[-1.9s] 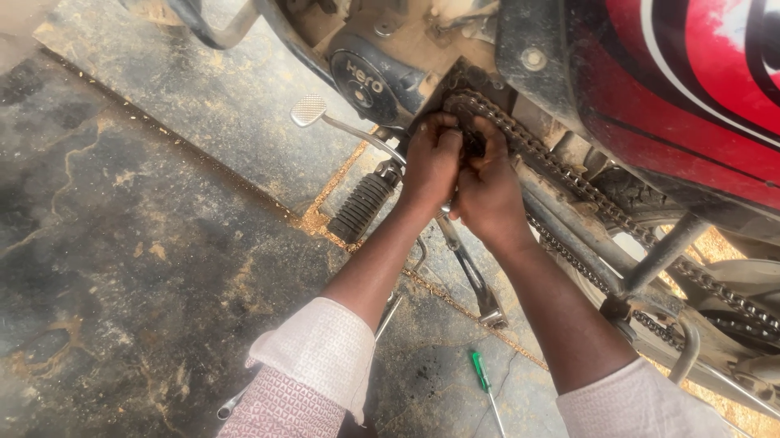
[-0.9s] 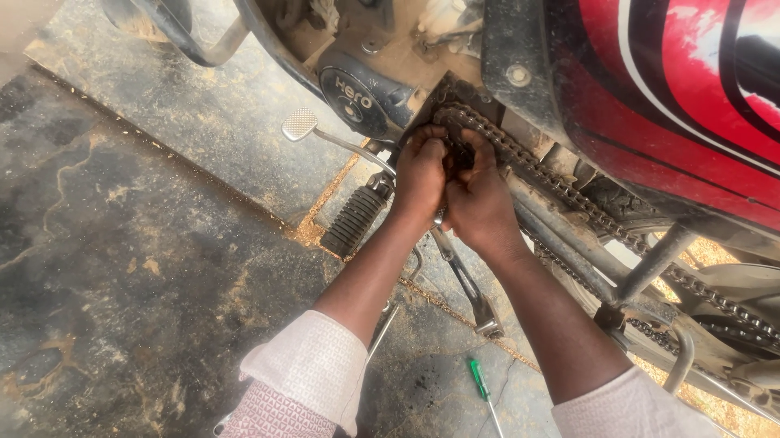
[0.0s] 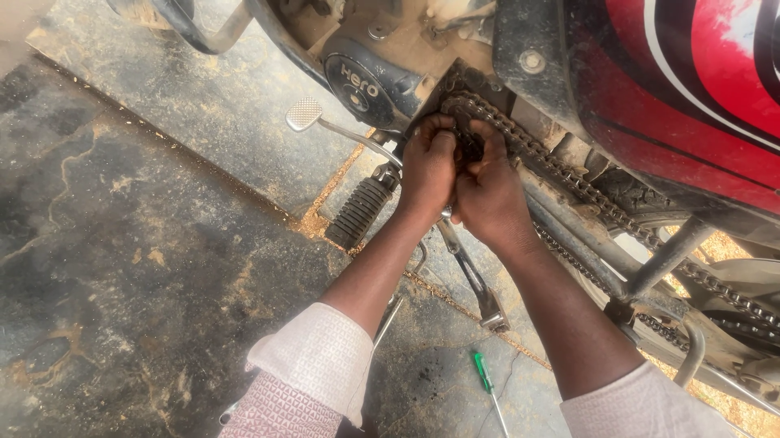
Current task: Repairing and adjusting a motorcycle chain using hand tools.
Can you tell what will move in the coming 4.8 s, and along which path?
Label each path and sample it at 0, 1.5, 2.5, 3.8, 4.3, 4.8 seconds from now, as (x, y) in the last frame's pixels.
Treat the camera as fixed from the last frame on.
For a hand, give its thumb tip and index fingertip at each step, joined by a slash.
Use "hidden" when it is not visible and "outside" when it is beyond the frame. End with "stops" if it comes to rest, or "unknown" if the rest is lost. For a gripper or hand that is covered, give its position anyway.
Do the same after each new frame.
motorcycle drive chain: (592, 197) (582, 198) (591, 214) (581, 200) (583, 195) (584, 194)
small dark sprocket: (464, 118) (458, 124) (453, 117) (453, 118) (448, 113) (461, 113)
left hand: (448, 136)/(460, 130) (447, 145)/(447, 128) (461, 142)/(446, 131) (433, 130)/(436, 127) (446, 136)/(439, 121) (446, 128)/(440, 114)
right hand: (468, 173)/(485, 125) (468, 180)/(481, 131) (481, 170)/(475, 129) (468, 182)/(477, 131) (457, 190)/(473, 127) (455, 195)/(466, 139)

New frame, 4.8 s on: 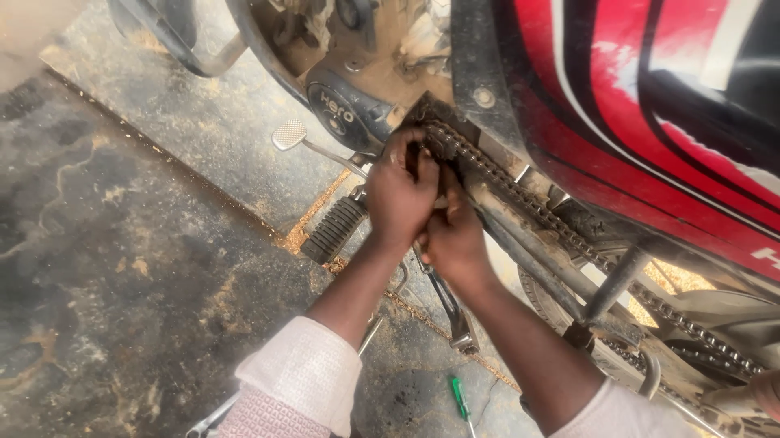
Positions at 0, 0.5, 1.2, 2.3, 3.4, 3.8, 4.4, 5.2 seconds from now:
motorcycle drive chain: (552, 221) (555, 241) (553, 237) (531, 226) (520, 221) (542, 221) (485, 343) (485, 343)
small dark sprocket: (439, 142) (443, 163) (437, 160) (436, 159) (421, 157) (426, 175) (439, 296) (348, 399)
left hand: (425, 155)/(421, 143) (431, 183)/(435, 142) (422, 187)/(429, 148) (427, 191)/(438, 144) (416, 196)/(421, 135) (414, 199)/(434, 160) (369, 269)/(375, 285) (412, 364)/(394, 335)
right hand: (431, 218)/(445, 167) (418, 269)/(433, 250) (346, 305)/(368, 289) (445, 197)/(435, 205) (437, 189)/(441, 177) (449, 203)/(436, 210) (449, 324)/(438, 330) (382, 362)/(380, 374)

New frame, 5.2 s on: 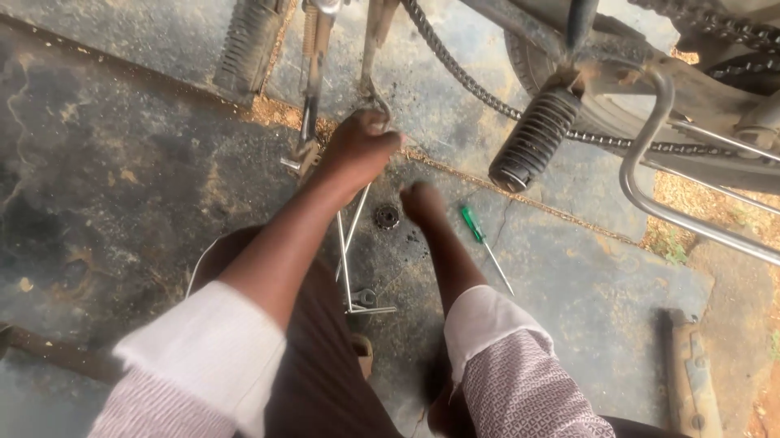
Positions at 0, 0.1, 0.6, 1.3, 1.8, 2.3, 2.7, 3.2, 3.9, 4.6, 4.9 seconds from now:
motorcycle drive chain: (512, 113) (512, 113) (512, 113) (512, 113) (512, 113) (512, 113) (512, 113) (512, 113) (539, 120) (550, 125) (540, 149)
pink-handled pliers: hidden hidden hidden (398, 252) (649, 249) (684, 257) (679, 253) (679, 247) (681, 242) (661, 235) (566, 235)
left hand: (402, 136)/(384, 119) (380, 144)/(366, 140) (241, 158)/(198, 118) (454, 220)/(444, 198) (550, 261)/(540, 261) (578, 276)/(566, 274) (570, 265)/(557, 263) (525, 165)/(488, 155) (473, 47)/(476, 50) (488, 71)/(497, 64) (510, 73)/(493, 87)
right hand: (403, 183)/(404, 195) (389, 197)/(394, 208) (257, 232)/(265, 246) (394, 232)/(382, 230) (614, 282)/(645, 253) (668, 263)/(671, 257) (661, 267)/(675, 262) (657, 265)/(675, 261) (650, 262)/(667, 260) (628, 261)/(655, 242) (545, 232)/(543, 226)

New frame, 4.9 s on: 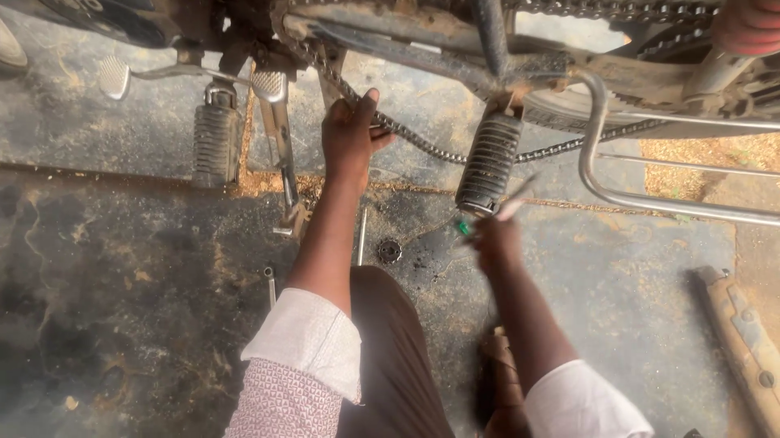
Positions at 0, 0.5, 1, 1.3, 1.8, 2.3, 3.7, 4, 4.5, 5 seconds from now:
motorcycle drive chain: (429, 148) (443, 138) (438, 142) (441, 143) (444, 141) (424, 142) (439, 147) (438, 151) (429, 151) (424, 161)
pink-handled pliers: (508, 209) (409, 198) (399, 192) (399, 189) (395, 192) (444, 174) (389, 191) (386, 195) (385, 205) (396, 210)
left hand: (372, 96)/(368, 112) (391, 109)/(398, 110) (390, 112)/(398, 111) (393, 117)/(402, 115) (390, 116)/(397, 115) (375, 121)/(384, 119) (385, 119)/(394, 116) (383, 125)/(393, 122) (375, 127)/(380, 122) (374, 135)/(379, 128)
right hand: (486, 214)/(486, 208) (424, 253)/(391, 212) (404, 241)/(372, 204) (404, 241)/(375, 202) (391, 232)/(387, 214) (417, 216)/(414, 179) (391, 241)/(364, 211) (388, 244)/(372, 217) (388, 247)/(377, 212) (399, 240)/(392, 230)

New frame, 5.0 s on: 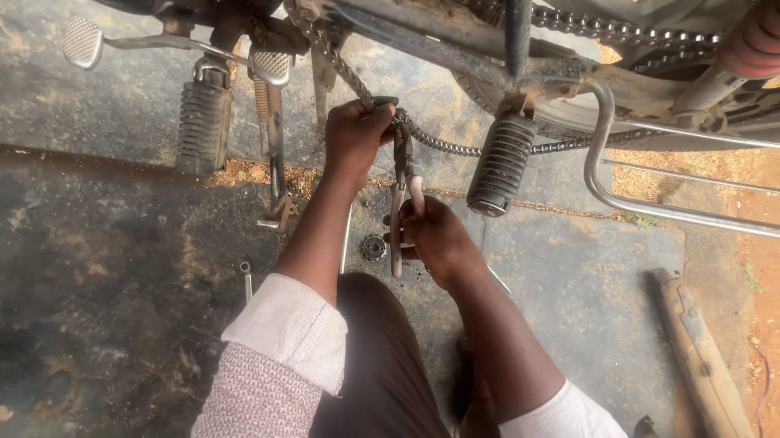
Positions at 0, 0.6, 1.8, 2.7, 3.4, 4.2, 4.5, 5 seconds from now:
motorcycle drive chain: (441, 145) (436, 170) (431, 155) (427, 155) (434, 158) (443, 146) (447, 146) (453, 146)
pink-handled pliers: (405, 192) (400, 207) (394, 196) (409, 200) (403, 196) (408, 193) stops
left hand: (390, 109)/(394, 103) (384, 130)/(388, 124) (382, 114)/(387, 107) (386, 109)/(387, 107) (394, 115)/(396, 112) (400, 104)/(404, 102) (401, 106)/(405, 102) (409, 103)/(411, 101)
right hand: (405, 224)/(398, 213) (396, 232)/(390, 219) (391, 231)/(386, 222) (405, 238)/(400, 211) (406, 239)/(395, 204) (421, 240)/(391, 207) (434, 244)/(389, 202) (416, 246)/(385, 210)

